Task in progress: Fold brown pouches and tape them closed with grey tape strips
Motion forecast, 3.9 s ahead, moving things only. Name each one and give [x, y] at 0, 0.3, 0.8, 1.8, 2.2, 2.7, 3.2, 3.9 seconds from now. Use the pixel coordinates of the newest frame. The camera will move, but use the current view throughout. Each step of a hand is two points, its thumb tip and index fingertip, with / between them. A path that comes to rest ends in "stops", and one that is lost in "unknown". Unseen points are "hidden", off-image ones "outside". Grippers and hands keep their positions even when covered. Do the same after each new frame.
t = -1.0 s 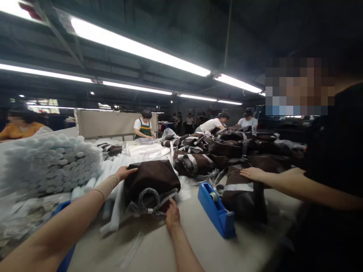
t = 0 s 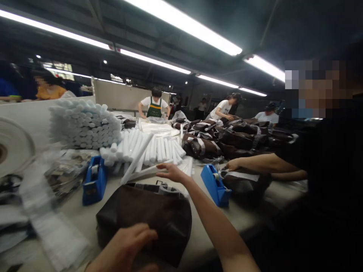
brown leather pouch: [146, 221] [143, 217] [142, 210] [137, 210] [139, 213] [140, 207] [139, 209] [145, 203]
white foam tube: [145, 174] [192, 181] [198, 180] [180, 131] stops
left hand: [147, 263]/[158, 230] [109, 250]/[135, 199] [123, 246]/[132, 210] [120, 245]/[137, 198] [122, 229]/[138, 197] [120, 229]/[139, 212] [126, 254]/[142, 221] [148, 237]/[154, 203]
right hand: [163, 164]/[164, 159] [169, 247]/[162, 195] [193, 186]/[196, 178] [157, 233]/[147, 189] [161, 221]/[150, 198] [165, 215]/[151, 211] [169, 222]/[153, 220] [91, 201]/[93, 199]

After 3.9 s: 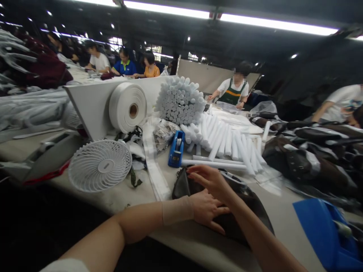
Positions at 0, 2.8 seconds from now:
brown leather pouch: [230, 202] [238, 207]
left hand: [224, 234]/[235, 207] [253, 195]/[242, 196]

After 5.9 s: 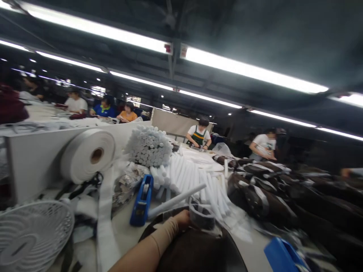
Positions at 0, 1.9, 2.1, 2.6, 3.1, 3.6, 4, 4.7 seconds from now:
brown leather pouch: [196, 249] outside [176, 268] outside [178, 268] [175, 266] stops
grey-white wrapping strip: [201, 224] [212, 233] outside [207, 270] outside outside outside outside
left hand: [204, 222]/[201, 226] [212, 236]/[210, 242] [205, 263]/[210, 269] [204, 262]/[213, 260] outside outside outside outside

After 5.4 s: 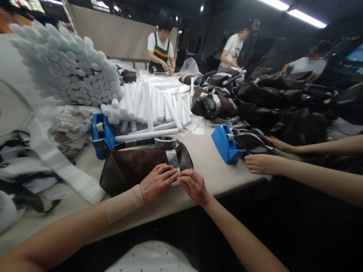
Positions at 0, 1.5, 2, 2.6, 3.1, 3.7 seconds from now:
brown leather pouch: [145, 165] [145, 166] [144, 167] [149, 166] [150, 166] [124, 169]
left hand: [173, 181]/[180, 174] [172, 180]/[177, 178] [168, 187]/[177, 180] [169, 185]/[173, 178] [169, 183]/[172, 179] [148, 165]/[162, 164]
right hand: [180, 181]/[177, 180] [175, 170]/[176, 169] [175, 164]/[179, 161] unknown

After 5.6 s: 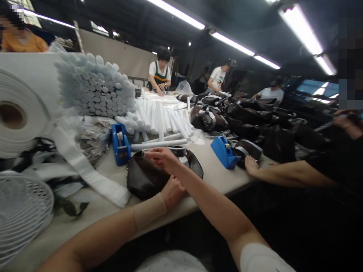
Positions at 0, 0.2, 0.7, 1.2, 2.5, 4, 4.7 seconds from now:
brown leather pouch: [159, 174] [163, 172] [164, 171] [163, 170] [162, 172] [163, 173] [168, 170]
grey-white wrapping strip: [183, 160] [187, 167] [187, 167] [186, 165] [187, 170] [187, 169] [188, 164]
piece of clear tape: [144, 153] [201, 162] [194, 179] [191, 177] [195, 187] [192, 189] hidden
right hand: [147, 154]/[151, 156] [204, 163]/[203, 167] [194, 179]/[198, 182] [191, 180]/[195, 185] [202, 189]/[200, 190] [195, 192]/[198, 191] [192, 188]/[191, 173]

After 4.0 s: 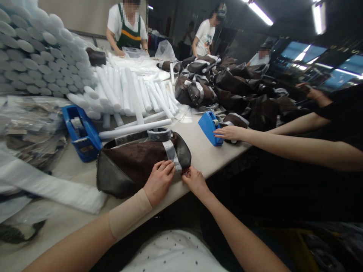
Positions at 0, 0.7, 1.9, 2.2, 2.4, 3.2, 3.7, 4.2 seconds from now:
brown leather pouch: [142, 164] [146, 162] [157, 160] stops
grey-white wrapping strip: hidden hidden hidden hidden hidden [78, 193] [72, 197] [124, 206]
left hand: [172, 174]/[178, 168] [173, 172]/[179, 169] [66, 172]/[61, 169] [61, 178]/[54, 177] [90, 169]/[86, 167] [51, 187]/[39, 188] [33, 189]/[7, 182] [139, 238]/[145, 217]
right hand: [182, 176]/[185, 176] [178, 177]/[176, 161] unknown

